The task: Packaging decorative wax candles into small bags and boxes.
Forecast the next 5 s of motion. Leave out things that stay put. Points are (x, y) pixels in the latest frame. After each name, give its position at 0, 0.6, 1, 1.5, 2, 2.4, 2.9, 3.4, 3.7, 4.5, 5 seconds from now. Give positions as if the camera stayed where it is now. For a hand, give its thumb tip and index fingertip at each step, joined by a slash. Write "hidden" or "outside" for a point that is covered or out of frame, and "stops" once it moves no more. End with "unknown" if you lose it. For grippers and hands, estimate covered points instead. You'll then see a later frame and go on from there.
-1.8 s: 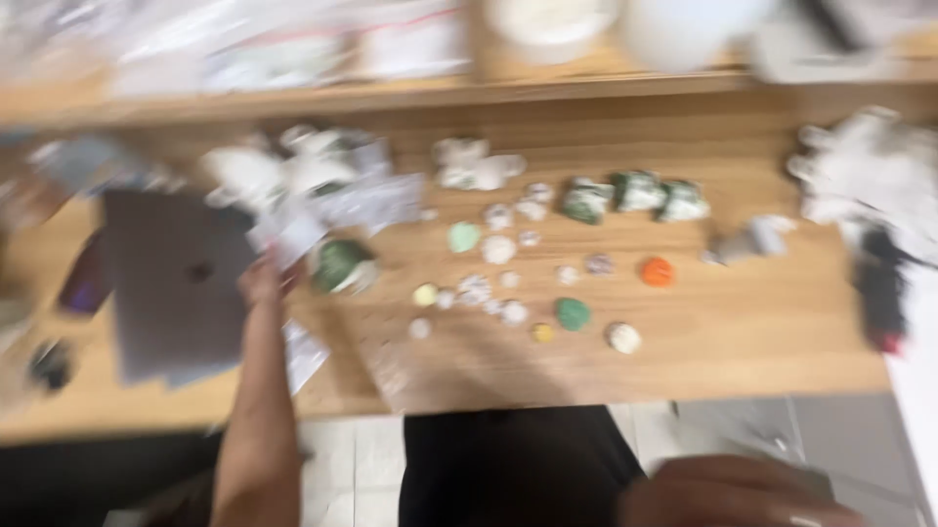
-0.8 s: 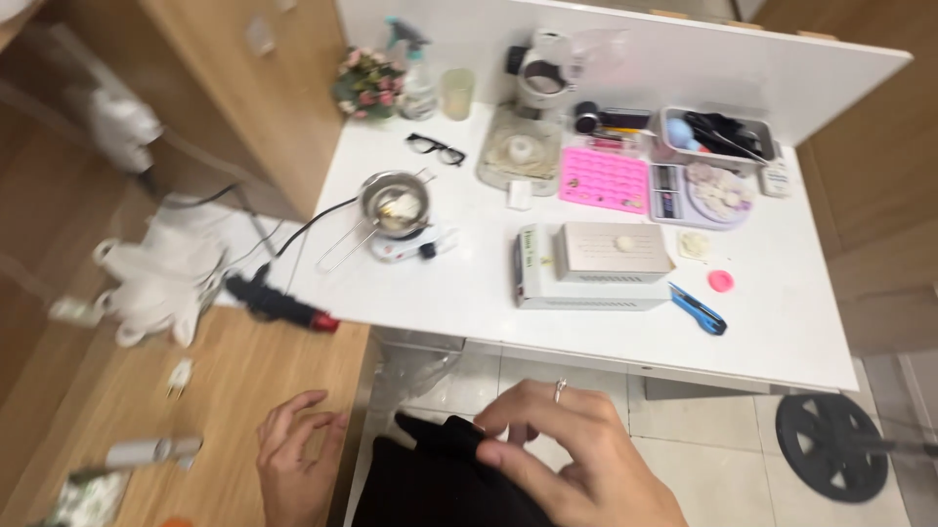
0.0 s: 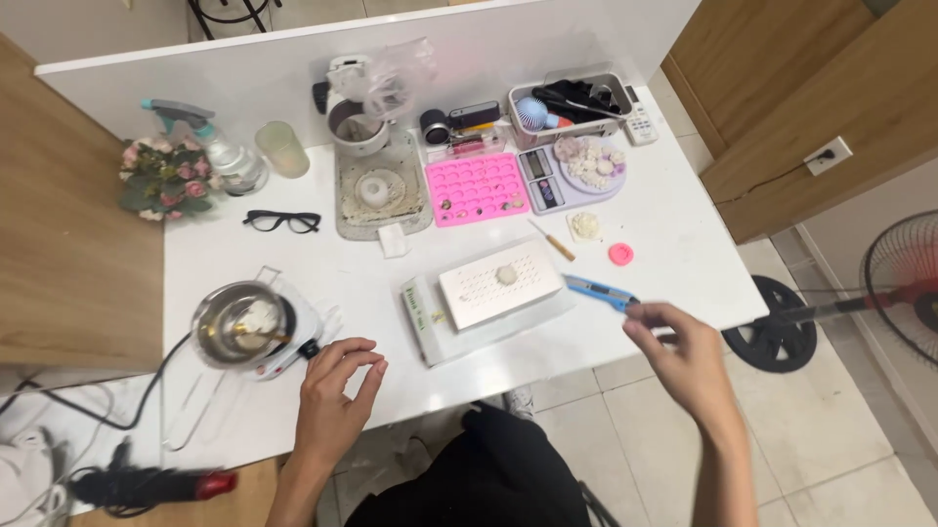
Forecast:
white flower candle on square base: (585, 227) (585, 227) (556, 246) (423, 293) outside outside hidden outside outside outside outside
left hand: (381, 364)/(377, 359) (403, 335)/(400, 334) (414, 429)/(410, 423) outside outside outside outside unknown
right hand: (629, 325)/(630, 314) (526, 262)/(565, 248) (546, 260)/(573, 250) (444, 321)/(449, 289) outside outside outside outside outside outside outside

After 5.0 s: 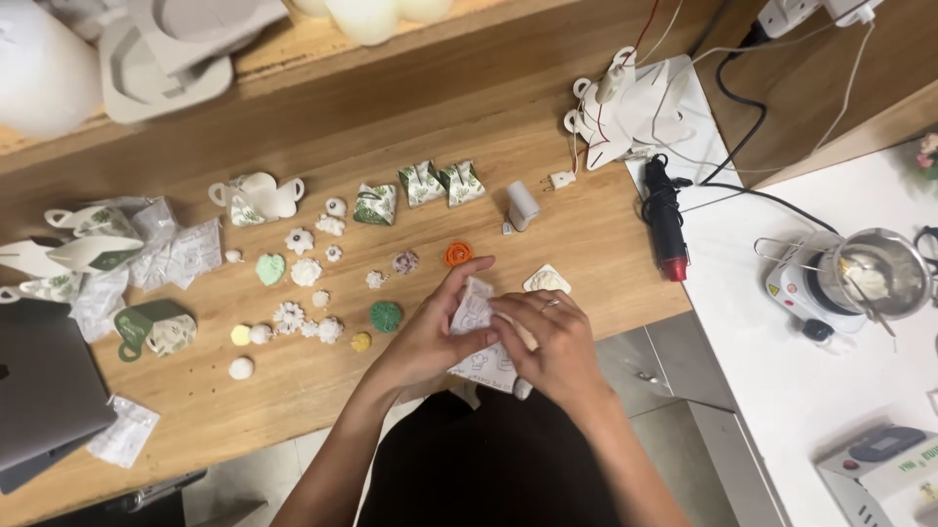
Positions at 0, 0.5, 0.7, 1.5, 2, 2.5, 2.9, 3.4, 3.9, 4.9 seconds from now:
white flower candle on square base: (547, 281) (547, 281) (547, 281) (547, 281) (547, 281) (547, 281) (547, 281) (553, 291) (582, 332) (555, 314)
small printed plastic bag: (484, 337) (515, 305) (521, 301) (510, 287) (486, 274) (459, 294) (441, 299) (484, 291) (516, 301) (514, 292)
left hand: (499, 341)/(494, 261) (511, 311)/(527, 252) (525, 294)/(525, 268) (491, 287)/(494, 269) (499, 327)/(456, 248) (441, 289)/(446, 269) (420, 294)/(419, 268) (467, 279)/(472, 258) (511, 304)/(522, 256) (508, 305)/(519, 255)
right hand: (499, 321)/(496, 304) (582, 265)/(575, 265) (554, 276)/(577, 247) (544, 268)/(561, 264) (526, 288)/(524, 276) (585, 284)/(576, 259) (536, 301)/(561, 266) (555, 332)/(564, 260) (579, 361)/(630, 280) (588, 327)/(615, 257)

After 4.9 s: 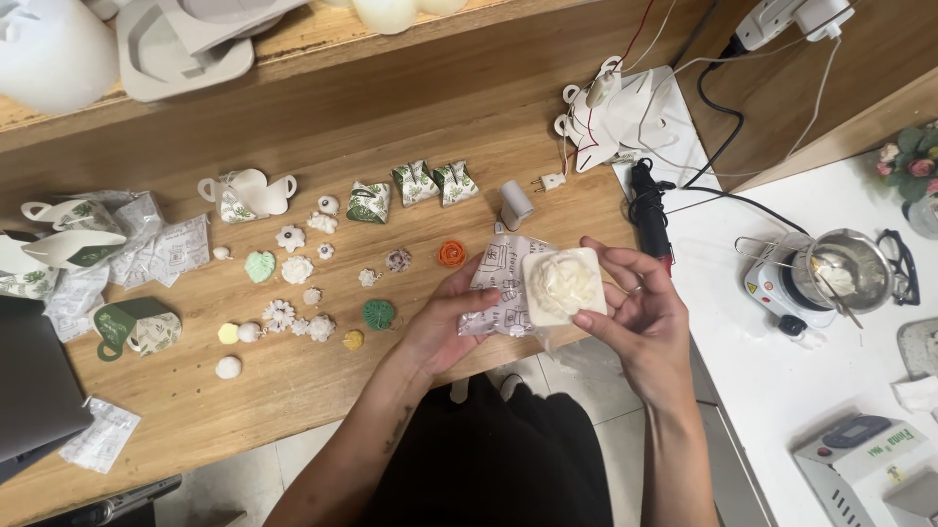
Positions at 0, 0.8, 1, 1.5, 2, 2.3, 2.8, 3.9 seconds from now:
white flower candle on square base: (564, 285) (570, 304) (566, 295) (570, 302) (571, 310) (571, 310) (572, 304) (633, 289)
small printed plastic bag: (504, 288) (508, 311) (497, 304) (497, 305) (494, 309) (496, 310) (495, 309) (538, 295)
left hand: (500, 298)/(509, 252) (518, 299)/(543, 281) (502, 290)/(534, 273) (502, 293)/(533, 269) (504, 298)/(532, 273) (501, 298)/(533, 275) (502, 298)/(530, 272) (505, 256)/(557, 257)
right hand: (579, 317)/(603, 250) (616, 333)/(627, 272) (686, 338)/(684, 333) (687, 333)/(695, 326) (710, 364)/(728, 374) (724, 391)/(739, 397) (729, 390)/(714, 374) (652, 276)/(640, 256)

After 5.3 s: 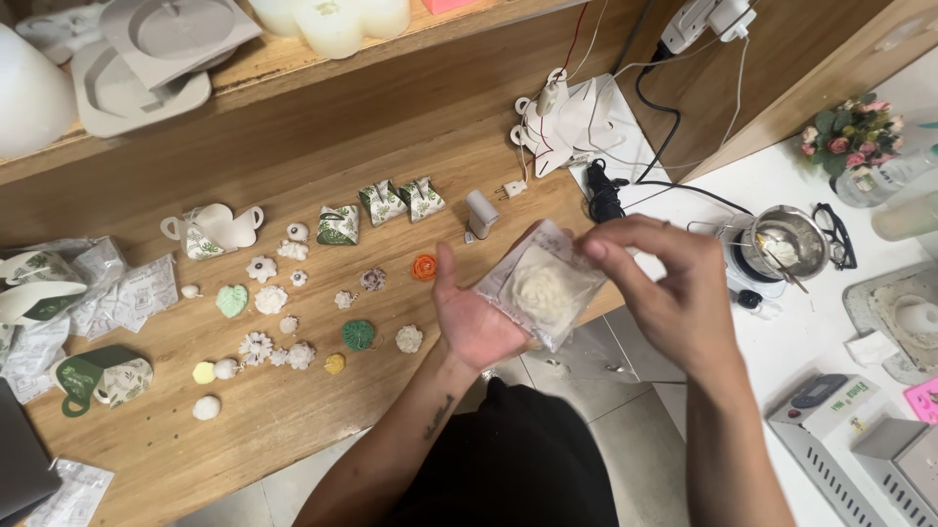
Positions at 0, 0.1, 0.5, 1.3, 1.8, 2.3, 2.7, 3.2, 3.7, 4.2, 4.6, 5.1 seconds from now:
white flower candle on square base: (542, 288) (544, 293) (558, 291) (551, 273) (545, 262) (493, 271) (447, 334) (280, 397) (206, 454) (258, 409) (422, 368) (588, 404)
small printed plastic bag: (541, 284) (543, 288) (556, 284) (553, 268) (549, 259) (504, 267) (449, 335) (278, 393) (204, 449) (258, 404) (426, 363) (594, 402)
white leaf-print folding gift box: (213, 230) (213, 230) (213, 230) (213, 230) (213, 230) (213, 230) (213, 230) (213, 230) (213, 230) (213, 230) (213, 230) (172, 266)
left hand: (426, 244)/(540, 225) (447, 242)/(552, 227) (553, 269)/(559, 248) (519, 238)/(522, 235) (520, 238)/(517, 227) (484, 242)/(478, 236) (425, 291)/(426, 286) (223, 376)/(225, 373) (145, 447)/(147, 445) (160, 343)/(174, 336) (179, 231)/(183, 236) (164, 300)/(114, 270)
right hand: (588, 247)/(583, 243) (586, 239)/(581, 233) (607, 240)/(594, 230) (617, 249)/(620, 251) (597, 255)/(606, 226) (540, 292)/(546, 246) (483, 315)/(474, 303) (597, 413)/(569, 400) unknown

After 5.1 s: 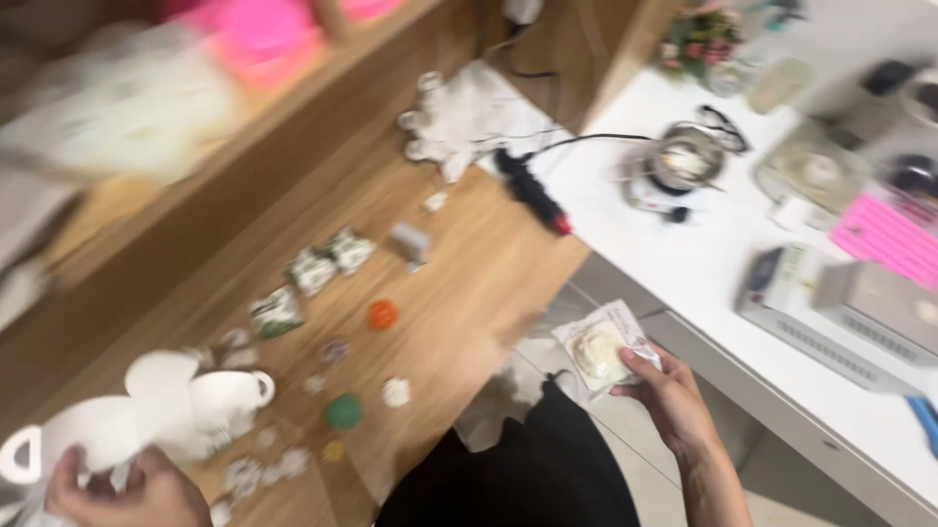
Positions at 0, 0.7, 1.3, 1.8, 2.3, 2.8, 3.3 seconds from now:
white flower candle on square base: (601, 353) (857, 296) (886, 194) (838, 178) (854, 180) (777, 201) (579, 250)
small printed plastic bag: (605, 348) (856, 289) (891, 187) (841, 172) (855, 179) (782, 196) (579, 244)
white leaf-print folding gift box: (144, 417) (843, 204) (882, 198) (825, 190) (843, 174) (777, 215) (582, 246)
left hand: (151, 453)/(83, 450) (812, 232)/(828, 156) (875, 187)/(843, 125) (820, 170)/(771, 108) (845, 169)/(853, 117) (778, 179)/(762, 160) (551, 253)/(542, 232)
right hand: (632, 348)/(617, 344) (926, 298)/(916, 268) (916, 197)/(931, 194) (867, 197)/(888, 153) (867, 191)/(874, 142) (823, 181)/(797, 170) (640, 266)/(608, 216)

